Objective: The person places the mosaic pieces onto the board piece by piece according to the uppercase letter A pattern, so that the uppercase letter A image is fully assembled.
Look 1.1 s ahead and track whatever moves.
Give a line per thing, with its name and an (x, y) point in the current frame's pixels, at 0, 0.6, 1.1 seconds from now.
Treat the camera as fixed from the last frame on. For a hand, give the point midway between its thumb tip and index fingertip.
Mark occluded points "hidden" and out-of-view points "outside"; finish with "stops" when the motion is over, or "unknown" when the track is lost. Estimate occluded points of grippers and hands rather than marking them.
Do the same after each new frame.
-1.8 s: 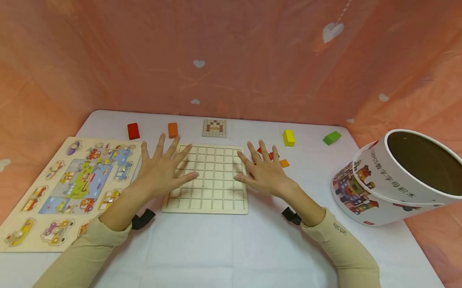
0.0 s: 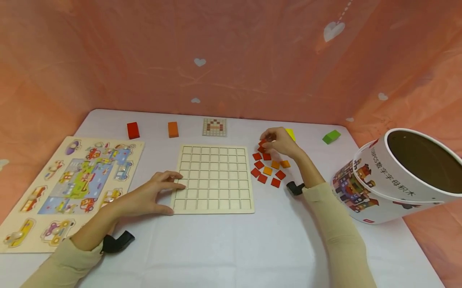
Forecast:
red square tile: (263, 142) (215, 150) (215, 150)
right hand: (258, 145) (210, 146) (212, 145)

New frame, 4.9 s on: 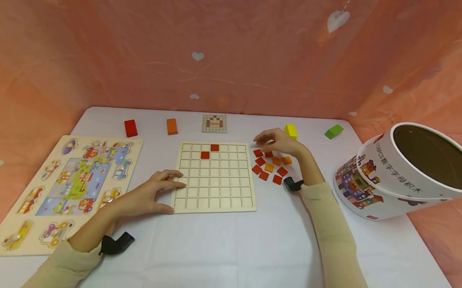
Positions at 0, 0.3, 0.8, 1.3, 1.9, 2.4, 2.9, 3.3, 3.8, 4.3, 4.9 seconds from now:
red square tile: (269, 154) (269, 154) (268, 153) (248, 147) (224, 154) stops
red square tile: (258, 153) (258, 153) (258, 153) (258, 153) (258, 153) (258, 153) (258, 153) (258, 153) (259, 152) (229, 147) (195, 162)
right hand: (255, 146) (263, 151) (262, 153) (242, 148) (219, 153) (218, 149) (226, 145) (254, 147) (254, 152) (226, 146) (192, 160)

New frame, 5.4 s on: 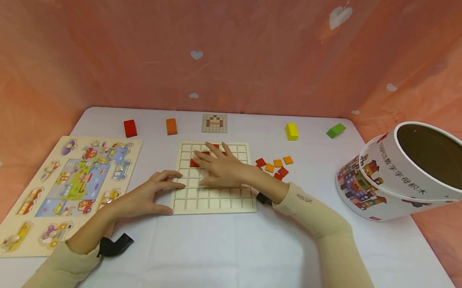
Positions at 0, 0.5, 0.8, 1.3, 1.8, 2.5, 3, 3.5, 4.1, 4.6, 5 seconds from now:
red square tile: (261, 162) (261, 162) (261, 162) (261, 159) (233, 159) (196, 172) stops
red square tile: (283, 172) (283, 172) (283, 172) (283, 172) (283, 172) (283, 172) (283, 172) (283, 172) (284, 171) (287, 173) (253, 168)
right hand: (192, 170) (224, 163) (253, 160) (255, 161) (227, 159) (192, 169) (194, 187) (214, 183) (280, 172) (282, 175) (249, 168)

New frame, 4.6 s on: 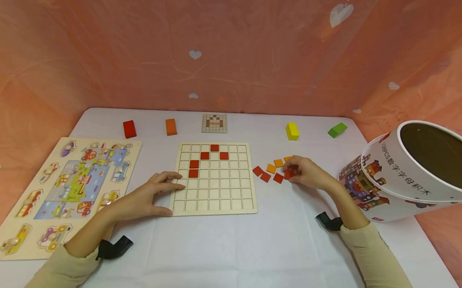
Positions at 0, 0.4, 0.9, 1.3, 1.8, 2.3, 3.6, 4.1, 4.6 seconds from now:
red square tile: (288, 174) (253, 169) (202, 182) (193, 183) stops
red square tile: (279, 178) (279, 178) (279, 178) (279, 178) (279, 178) hidden (276, 177) (243, 163) (234, 163)
right hand: (282, 176) (249, 168) (200, 179) (195, 183) (193, 199) (232, 177) (270, 177) (240, 162) (232, 161)

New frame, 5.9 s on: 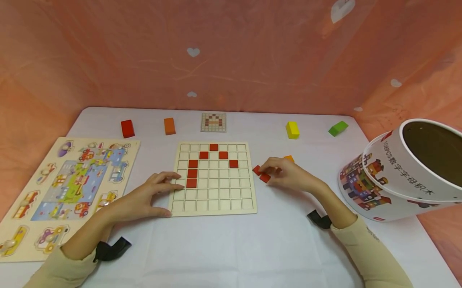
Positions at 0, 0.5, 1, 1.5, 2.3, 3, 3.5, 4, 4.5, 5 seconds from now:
red square tile: (265, 178) (266, 186) (246, 173) (234, 172) stops
red square tile: (258, 170) (258, 170) hidden hidden (261, 171) (238, 180) stops
right hand: (260, 178) (262, 188) (243, 173) (232, 171) (253, 173) (232, 180) (233, 186) (243, 186) (284, 160) (284, 165)

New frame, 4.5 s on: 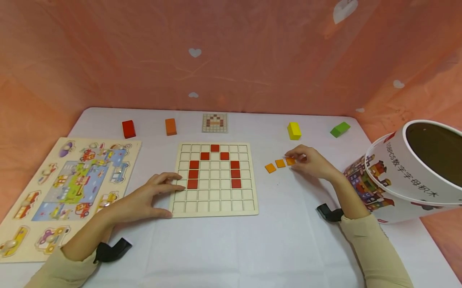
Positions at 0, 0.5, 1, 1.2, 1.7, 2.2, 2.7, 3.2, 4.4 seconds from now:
orange square tile: (291, 161) (291, 166) (224, 163) (209, 171) (207, 173) stops
orange square tile: (280, 163) (280, 163) (280, 163) (280, 163) (280, 163) (280, 163) (280, 164) (280, 165) (218, 173)
right hand: (286, 161) (286, 166) (222, 162) (205, 169) (205, 177) (204, 189) (243, 168) (276, 165) (214, 174)

